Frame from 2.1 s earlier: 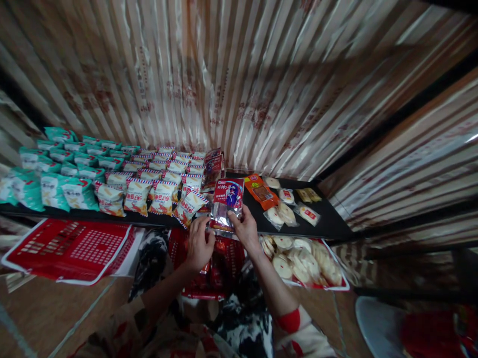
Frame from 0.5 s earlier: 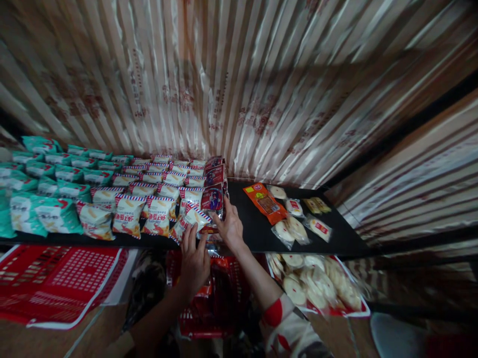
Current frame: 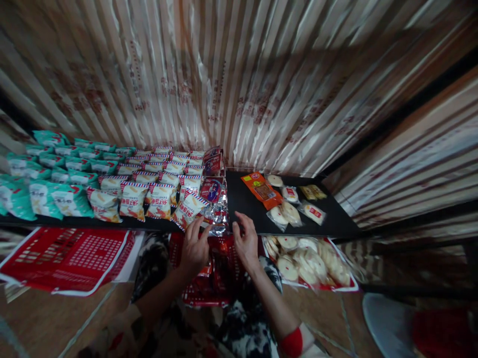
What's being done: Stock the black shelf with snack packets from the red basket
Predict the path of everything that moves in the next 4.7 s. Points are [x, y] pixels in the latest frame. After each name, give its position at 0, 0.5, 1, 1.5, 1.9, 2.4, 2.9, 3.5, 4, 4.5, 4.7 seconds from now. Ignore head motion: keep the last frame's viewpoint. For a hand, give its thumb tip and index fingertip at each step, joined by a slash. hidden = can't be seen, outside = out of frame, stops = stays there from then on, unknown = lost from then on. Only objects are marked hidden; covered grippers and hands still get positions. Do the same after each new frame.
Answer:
red and purple foil snack packet: [211, 195] [211, 198] [210, 193] [210, 172] [209, 167] [209, 168] [209, 163] [209, 165] [209, 165] [208, 179] [208, 179]
left hand: [203, 239]/[211, 227] [209, 230]/[213, 223] [206, 230]/[213, 222] [207, 229]/[213, 214] [208, 224]/[209, 208] [209, 224]/[213, 209] [206, 218]/[212, 208] [210, 220]/[217, 209] [210, 221]/[217, 212] [194, 244]/[201, 239] [193, 263]/[199, 259]
right hand: [237, 223]/[235, 213] [224, 201]/[224, 192] [220, 192]/[222, 183] [219, 177]/[220, 163] [212, 172]/[211, 164] [214, 175]/[213, 169] [210, 171]/[208, 168] [213, 170]/[211, 166] [210, 172]/[210, 167] [232, 227]/[230, 219] [219, 256]/[216, 253]

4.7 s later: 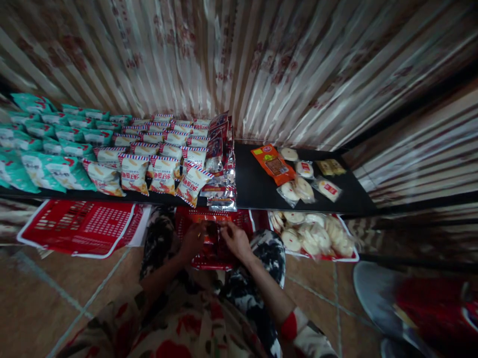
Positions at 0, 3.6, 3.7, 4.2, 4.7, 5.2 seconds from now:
red and purple foil snack packet: hidden [220, 255] [223, 257] [237, 252] [237, 267] [237, 249]
left hand: [199, 234]/[205, 231] [213, 242]/[215, 239] [216, 245]/[218, 244] [222, 253]/[223, 248] [221, 261]/[229, 253] [212, 231]/[221, 233]
right hand: [225, 229]/[222, 225] [234, 234]/[236, 233] [239, 234]/[239, 232] [260, 235]/[260, 232] unknown

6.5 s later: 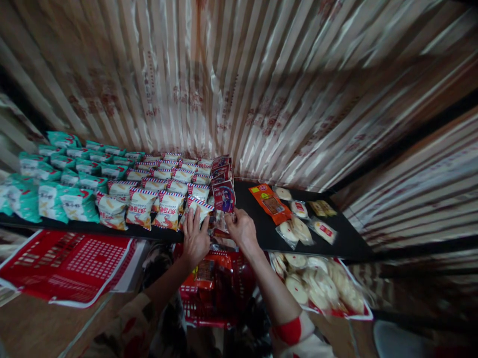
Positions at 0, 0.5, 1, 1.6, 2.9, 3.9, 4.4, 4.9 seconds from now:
red and purple foil snack packet: [224, 205] [219, 204] [218, 200] [212, 193] [210, 196] [211, 199] [214, 199] [228, 199]
left hand: [204, 233]/[208, 217] [205, 224]/[207, 210] [208, 229]/[212, 215] [211, 231]/[214, 217] [210, 236]/[213, 225] [210, 234]/[215, 226] [213, 235]/[217, 225] [220, 227]/[225, 214]
right hand: [229, 215]/[228, 217] [226, 214]/[229, 201] [224, 210]/[227, 191] [218, 203]/[222, 192] [218, 206]/[220, 195] [209, 199]/[206, 192] [214, 193]/[213, 186] [234, 192]/[233, 183]

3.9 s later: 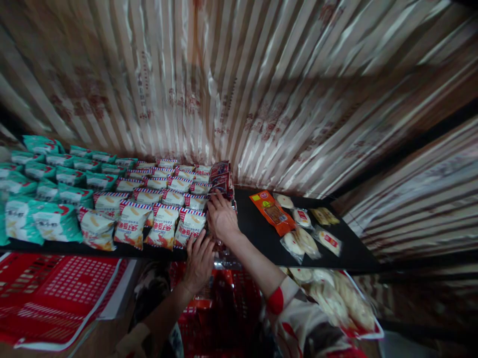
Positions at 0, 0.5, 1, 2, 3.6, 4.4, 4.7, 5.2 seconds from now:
red and purple foil snack packet: [215, 219] [218, 218] [230, 219] [255, 212] stops
left hand: [212, 253]/[217, 243] [215, 253]/[219, 242] [222, 245]/[229, 230] [225, 181]/[225, 178] [233, 185]/[225, 179] unknown
right hand: [209, 212]/[206, 204] [215, 204]/[213, 197] [238, 205]/[235, 194] [240, 189]/[235, 186] [244, 184]/[234, 188] [225, 174]/[221, 174] unknown

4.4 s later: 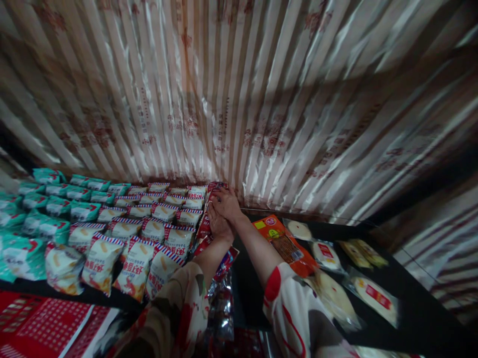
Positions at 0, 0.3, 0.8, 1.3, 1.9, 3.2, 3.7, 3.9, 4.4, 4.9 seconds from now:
red and purple foil snack packet: [224, 265] [224, 265] [224, 265] [224, 265] [224, 265] [210, 279] [208, 267] [205, 265] [202, 262] [202, 251]

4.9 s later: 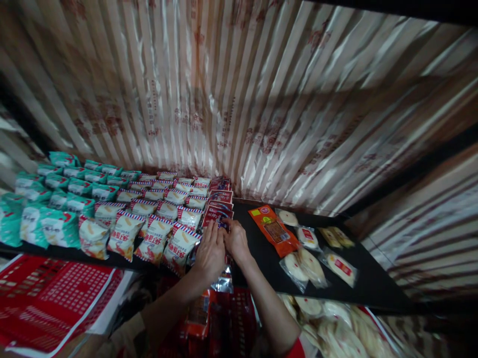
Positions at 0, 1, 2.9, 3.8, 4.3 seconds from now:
left hand: [219, 244]/[221, 229] [226, 244]/[224, 228] [234, 246]/[229, 226] [235, 242]/[227, 224] [232, 241]/[226, 224]
right hand: [225, 228]/[221, 221] [211, 194]/[207, 188] [217, 194]/[218, 189] [211, 192]/[213, 187] [208, 192]/[212, 186]

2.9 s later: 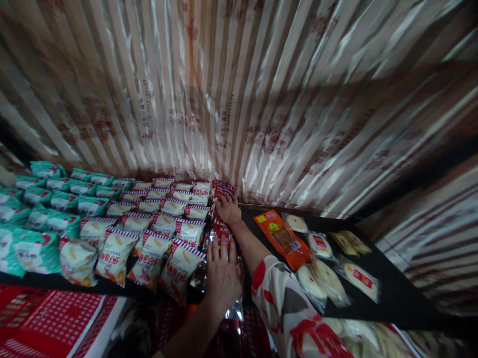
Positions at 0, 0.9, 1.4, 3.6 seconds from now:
right hand: [218, 202]/[219, 196] [211, 200]/[214, 195] [209, 200]/[213, 193] outside

